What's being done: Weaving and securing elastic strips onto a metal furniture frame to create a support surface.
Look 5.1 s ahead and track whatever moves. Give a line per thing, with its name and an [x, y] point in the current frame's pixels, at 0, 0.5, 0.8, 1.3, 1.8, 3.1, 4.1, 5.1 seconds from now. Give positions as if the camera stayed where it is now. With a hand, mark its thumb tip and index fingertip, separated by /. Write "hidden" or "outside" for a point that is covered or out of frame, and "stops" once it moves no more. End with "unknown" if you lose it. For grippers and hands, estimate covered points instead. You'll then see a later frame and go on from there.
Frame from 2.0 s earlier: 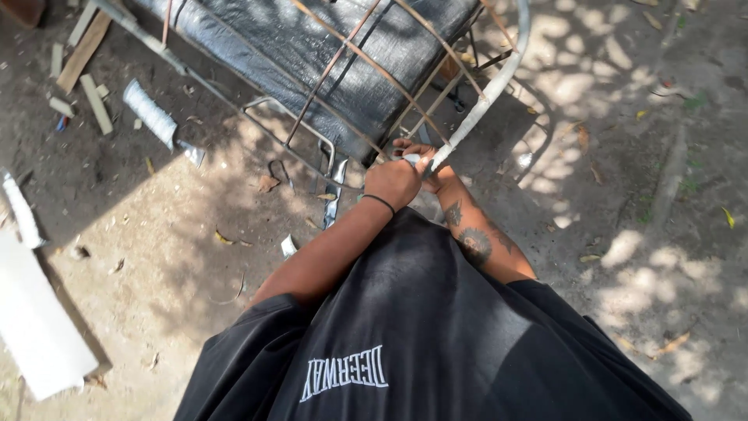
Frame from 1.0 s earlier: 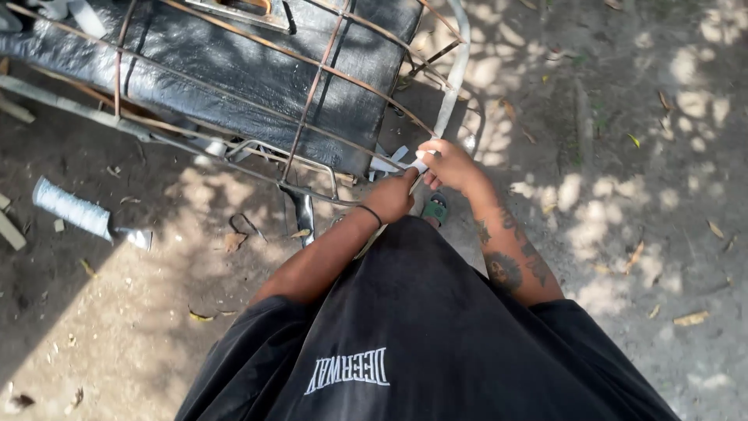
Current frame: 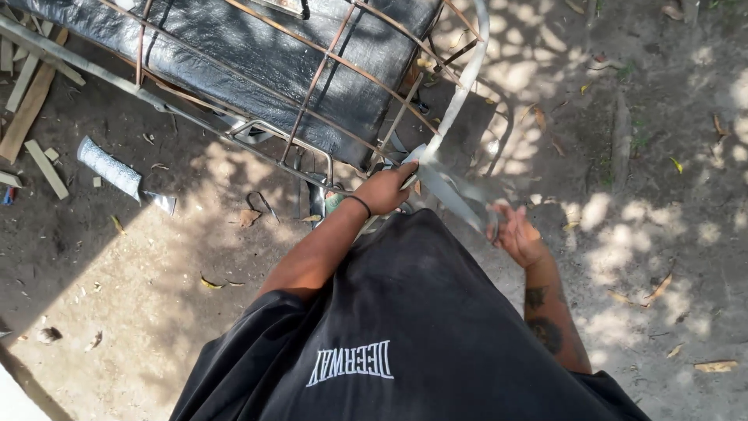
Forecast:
metal wire furniture frame: [240, 23] [252, 12] [259, 13] [255, 5] [254, 17] [242, 11] [246, 18] [237, 19]
gray elastic strip: [450, 193] [426, 168] [433, 183] [406, 157] [407, 157] [424, 185] [383, 165] [445, 214]
left hand: [407, 187]/[415, 163] [410, 186]/[416, 164] [410, 187]/[411, 165] [417, 166]/[401, 187] [411, 162]/[402, 183] [393, 200]/[388, 190] [399, 172]/[391, 193] [387, 193]/[386, 188]
right hand: [515, 227]/[497, 213] [416, 161]/[427, 182] [428, 192]/[426, 209] [414, 165]/[395, 153] [425, 181]/[424, 200] [422, 195]/[418, 210] [407, 195]/[401, 201] [421, 184]/[432, 201]

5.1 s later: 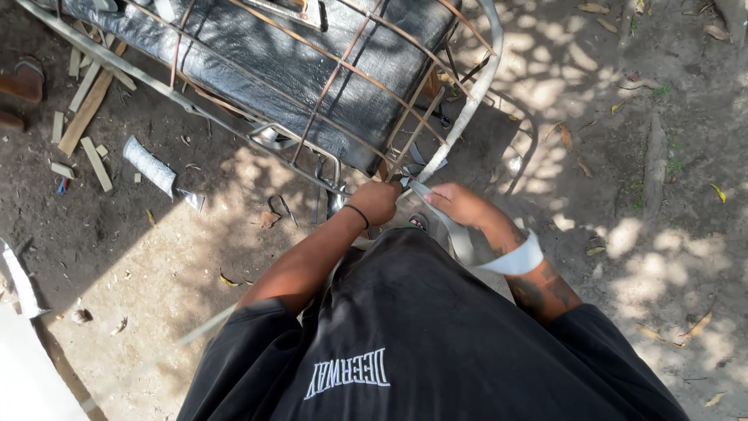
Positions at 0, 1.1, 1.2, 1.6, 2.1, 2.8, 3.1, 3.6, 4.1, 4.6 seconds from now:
metal wire furniture frame: [257, 29] outside [222, 3] [222, 21] [228, 18] outside outside [226, 0] [221, 7] [227, 3]
gray elastic strip: [450, 222] [427, 198] [394, 175] [404, 188] [411, 207] [407, 206] [383, 170] [391, 162] [426, 258] [402, 207]
left hand: [393, 198]/[393, 194] [401, 177]/[389, 201] [400, 178]/[387, 203] [416, 217]/[402, 222] [389, 223]/[379, 194] [380, 206]/[373, 202] [391, 180]/[385, 199] [389, 175]/[378, 196] [379, 224]/[387, 201] [376, 211]/[372, 210]
right hand: [428, 191]/[438, 208] [403, 210]/[407, 216] [405, 222]/[402, 233] [412, 179]/[404, 201] [398, 188]/[403, 210] [412, 201]/[409, 219] [384, 173]/[386, 168] [404, 186]/[402, 194] [395, 183]/[400, 205] [400, 213]/[395, 225]

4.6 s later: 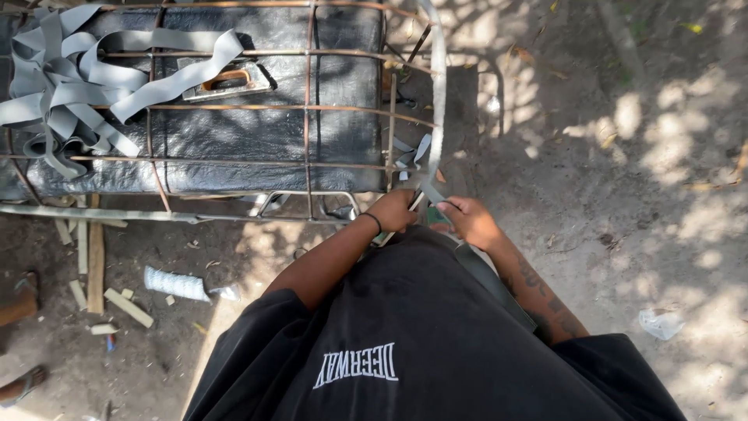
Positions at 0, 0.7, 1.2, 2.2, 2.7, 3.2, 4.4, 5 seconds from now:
metal wire furniture frame: [193, 105] [192, 102] [188, 98] [189, 99] [187, 99] [181, 104] [181, 89] [173, 107]
gray elastic strip: [438, 199] [402, 180] [413, 196] [413, 179] [398, 172] [444, 252] [398, 187] [405, 184]
left hand: [417, 215]/[413, 216] [417, 182]/[421, 207] [404, 229]/[422, 218] [412, 180]/[412, 221] [407, 183]/[398, 211] [421, 239]/[430, 229] [408, 184]/[409, 219] [405, 194]/[403, 206]
right hand: [440, 205]/[440, 219] [415, 174]/[408, 168] [421, 193]/[423, 204] [416, 206]/[423, 220] [414, 204]/[416, 212] [409, 190]/[412, 209] [397, 185]/[395, 178] [424, 185]/[403, 220]

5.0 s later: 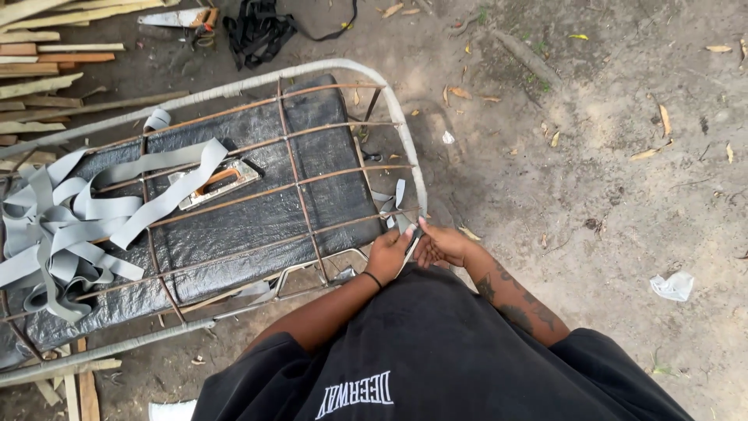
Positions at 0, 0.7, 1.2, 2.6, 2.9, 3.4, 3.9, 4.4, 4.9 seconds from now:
gray elastic strip: [404, 223] [429, 256] [417, 246] [454, 258] [413, 246] [422, 262] [393, 237] [407, 260] [416, 266]
left hand: [408, 231]/[409, 244] [416, 262]/[418, 239] [408, 263]/[404, 255] [431, 269]/[419, 273] [406, 276]/[400, 247] [404, 276]/[400, 259] [401, 245]/[390, 265] [403, 272]/[405, 276] [399, 284]/[390, 262]
right hand: [421, 219]/[413, 257] [415, 240]/[424, 244] [423, 253]/[438, 263] [409, 238]/[429, 250] [416, 246]/[421, 256] [426, 268]/[429, 275] [392, 236]/[386, 231] [405, 237]/[414, 258] [419, 259]/[421, 273]

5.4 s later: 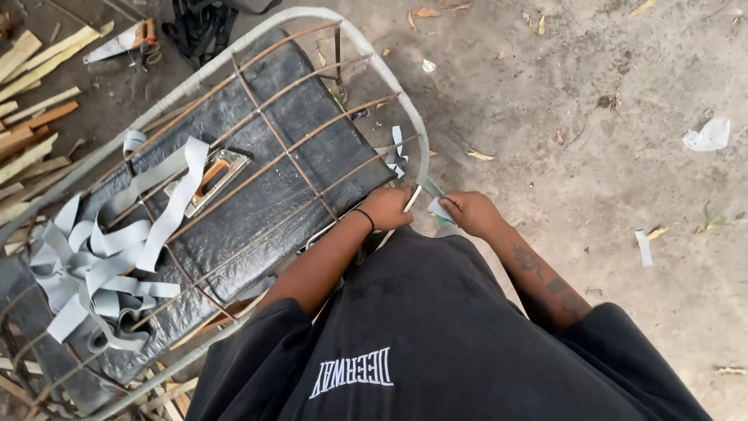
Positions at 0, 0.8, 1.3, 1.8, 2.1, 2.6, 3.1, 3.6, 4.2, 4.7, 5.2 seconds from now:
gray elastic strip: [437, 201] [397, 165] [424, 204] [415, 197] [402, 176] [417, 195] [428, 205] [404, 182] [413, 192] [421, 209] [397, 186]
left hand: [415, 210]/[404, 209] [406, 170]/[399, 199] [416, 221]/[405, 196] [416, 197]/[402, 207] [410, 173]/[406, 202] [420, 208]/[423, 203] [407, 219]/[398, 213] [407, 181]/[400, 204] [409, 206]/[412, 204] [406, 220]/[400, 207] [405, 194]/[393, 214]
right hand: [439, 197]/[453, 212] [418, 184]/[418, 193] [419, 187]/[435, 205] [415, 194]/[423, 203] [401, 174]/[394, 168] [409, 172]/[412, 207] [433, 213]/[437, 232] [402, 181]/[396, 185] [418, 173]/[416, 204] [421, 215]/[428, 232] [395, 187]/[390, 181]

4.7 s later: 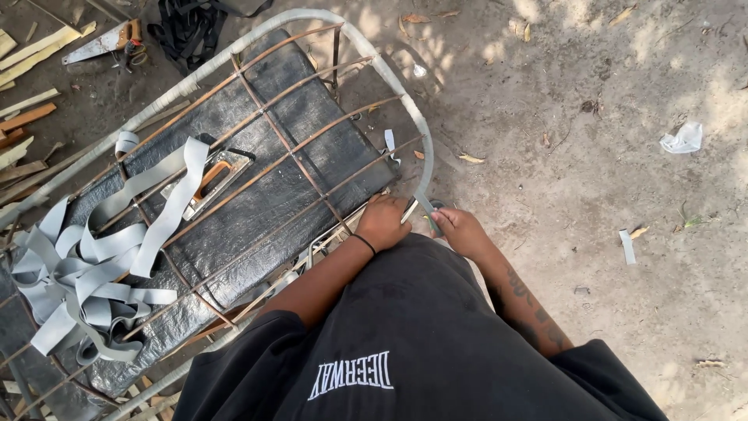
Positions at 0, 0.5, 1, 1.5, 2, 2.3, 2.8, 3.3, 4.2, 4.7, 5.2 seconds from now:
metal wire furniture frame: [189, 213] [188, 211] [184, 215] [185, 216] [188, 212] [187, 214] [178, 217] [176, 215] [184, 246] [196, 262] [190, 242]
gray elastic strip: [428, 208] [403, 186] [417, 194] [424, 210] [412, 203] [410, 202] [412, 203] [412, 197] [428, 202] [412, 198] [426, 202]
gray elastic strip: [195, 151] [195, 151] [195, 151] [195, 151] [195, 151] [195, 151] [195, 151] [195, 151] [195, 151] [218, 151] [262, 180]
left hand: [412, 220]/[404, 207] [412, 193]/[400, 213] [413, 203]/[415, 194] [411, 217]/[406, 203] [409, 198]/[401, 201] [410, 197]/[406, 197] [415, 207]/[408, 193] [416, 204]/[412, 192] [405, 218]/[406, 190] [379, 224]/[381, 200] [414, 228]/[423, 227]
right hand: [428, 213]/[435, 231] [400, 186]/[395, 181] [416, 183]/[422, 209] [428, 212]/[432, 224] [409, 205]/[409, 208] [405, 199]/[411, 204] [432, 230]/[444, 230] [452, 265]/[461, 259] [227, 250]/[214, 242] [171, 264]/[167, 253] [470, 120]/[452, 111]

